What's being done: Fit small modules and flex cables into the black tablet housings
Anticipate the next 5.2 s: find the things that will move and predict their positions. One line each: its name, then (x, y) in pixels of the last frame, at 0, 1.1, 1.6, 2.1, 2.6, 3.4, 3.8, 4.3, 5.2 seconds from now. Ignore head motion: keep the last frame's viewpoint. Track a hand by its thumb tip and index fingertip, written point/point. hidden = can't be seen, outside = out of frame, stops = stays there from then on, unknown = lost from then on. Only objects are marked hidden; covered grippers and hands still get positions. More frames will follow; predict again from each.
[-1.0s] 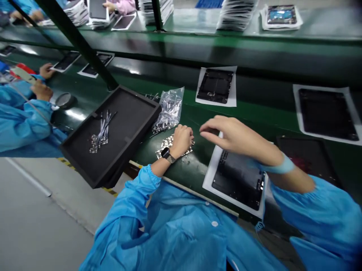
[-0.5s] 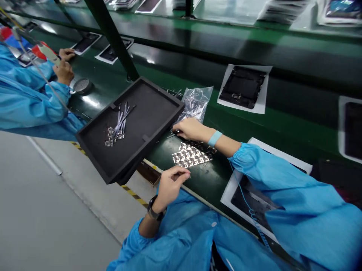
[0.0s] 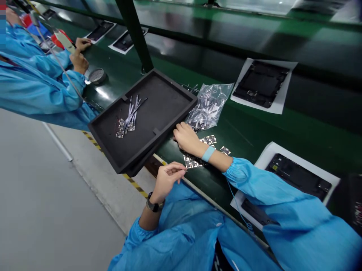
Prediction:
flex cable with small circuit board: hidden (252, 160) (270, 173) (275, 177) (271, 180) (278, 179) (252, 170) (249, 173) (308, 192)
tiny module with red and black wires: hidden hidden hidden hidden hidden hidden hidden outside (342, 192)
left hand: (186, 170)/(185, 170) (255, 162)/(247, 151) (265, 176)/(263, 169) (266, 180)/(275, 177) (265, 180)/(264, 174) (271, 181)/(267, 178) (248, 172)/(248, 165) (253, 178)/(244, 173) (311, 190)/(303, 181)
right hand: (175, 137)/(177, 136) (262, 177)/(261, 178) (275, 177)/(276, 179) (279, 179)/(274, 179) (281, 185)/(279, 188) outside outside outside (349, 197)/(336, 193)

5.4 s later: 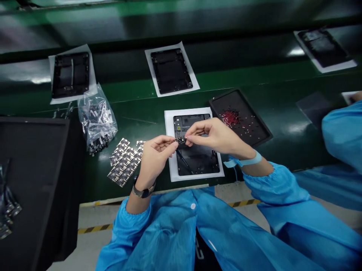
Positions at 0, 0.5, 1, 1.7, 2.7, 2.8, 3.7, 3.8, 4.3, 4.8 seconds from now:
flex cable with small circuit board: (180, 144) (182, 146) (183, 147) (183, 148) (171, 141) (183, 143) (208, 152) (207, 152) (210, 154) (209, 150)
left hand: (180, 143)/(176, 140) (181, 145)/(178, 143) (183, 146)/(181, 144) (184, 147)/(182, 146) (170, 144)/(166, 138) (182, 148)/(178, 144) (209, 159)/(203, 157) (209, 159)/(204, 157) (212, 160)/(207, 159) (210, 162)/(204, 162)
right hand: (188, 140)/(186, 140) (187, 144)/(187, 146) (189, 145)/(189, 147) (188, 145)/(188, 148) (213, 157)/(214, 155) (211, 152)/(210, 153) (210, 161)/(208, 164) (209, 161)/(209, 164) (210, 163)/(212, 166) (211, 159)/(210, 160)

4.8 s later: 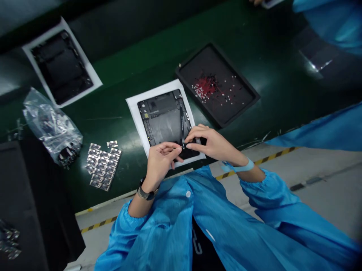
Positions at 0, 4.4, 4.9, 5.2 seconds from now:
flex cable with small circuit board: (183, 135) (61, 81) stops
flex cable with small circuit board: hidden (60, 213) (163, 143) (168, 144)
left hand: (184, 149)/(181, 149) (66, 213)/(47, 217) (165, 156)/(164, 151) (171, 154)/(169, 151)
right hand: (187, 145)/(186, 145) (185, 149)/(184, 148) (176, 149)/(175, 152) (176, 152)/(175, 154)

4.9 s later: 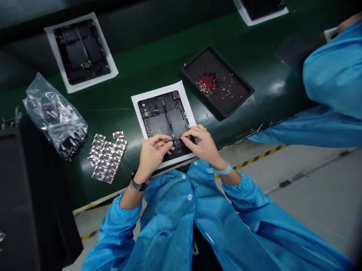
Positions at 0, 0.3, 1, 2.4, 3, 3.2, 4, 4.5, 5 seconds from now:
flex cable with small circuit board: (171, 132) (177, 131) (179, 131) (181, 133) (182, 132) (184, 132) (183, 131) (184, 132) (175, 131)
left hand: (174, 143)/(172, 139) (180, 141)/(177, 139) (180, 141)/(179, 139) (181, 141)/(180, 140) (181, 141)/(180, 140) (184, 141)/(182, 141) (183, 139)/(180, 138) (184, 140)/(181, 140) (171, 145)/(170, 142)
right hand: (183, 137)/(182, 140) (183, 140)/(182, 143) (185, 141)/(185, 144) (184, 142)/(186, 146) (184, 141)/(186, 146) (185, 144)/(186, 147) (186, 142)/(185, 143) (186, 143)/(185, 145) (195, 127)/(192, 130)

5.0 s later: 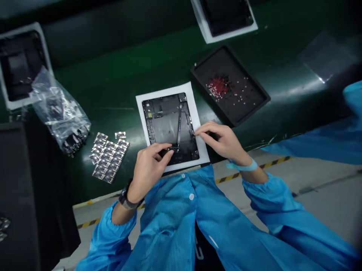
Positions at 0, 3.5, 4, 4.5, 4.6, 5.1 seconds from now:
flex cable with small circuit board: (178, 140) (45, 66) stops
flex cable with small circuit board: hidden (145, 132) (157, 113) (158, 115) (167, 122) (177, 131)
left hand: (172, 151)/(172, 148) (144, 147)/(132, 143) (159, 126)/(147, 122) (159, 127)/(153, 120) (165, 131)/(161, 125) (180, 141)/(178, 139)

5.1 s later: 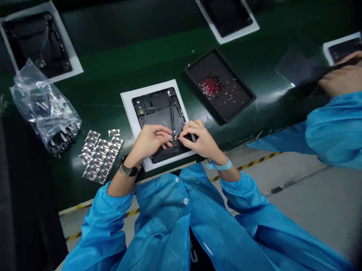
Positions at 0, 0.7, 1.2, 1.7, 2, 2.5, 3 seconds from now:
flex cable with small circuit board: (173, 128) (176, 131) (177, 130) (179, 133) (180, 132) (179, 131) (170, 132)
left hand: (176, 137)/(174, 136) (180, 139)/(176, 138) (178, 138)/(177, 137) (180, 139)/(179, 139) (182, 139)/(181, 139) (180, 140)/(179, 140) (143, 98)/(139, 91)
right hand: (180, 138)/(180, 140) (181, 138)/(180, 141) (181, 137)/(180, 141) (182, 139)/(184, 142) (183, 140)/(184, 142) (183, 137)/(183, 141) (198, 127)/(195, 130)

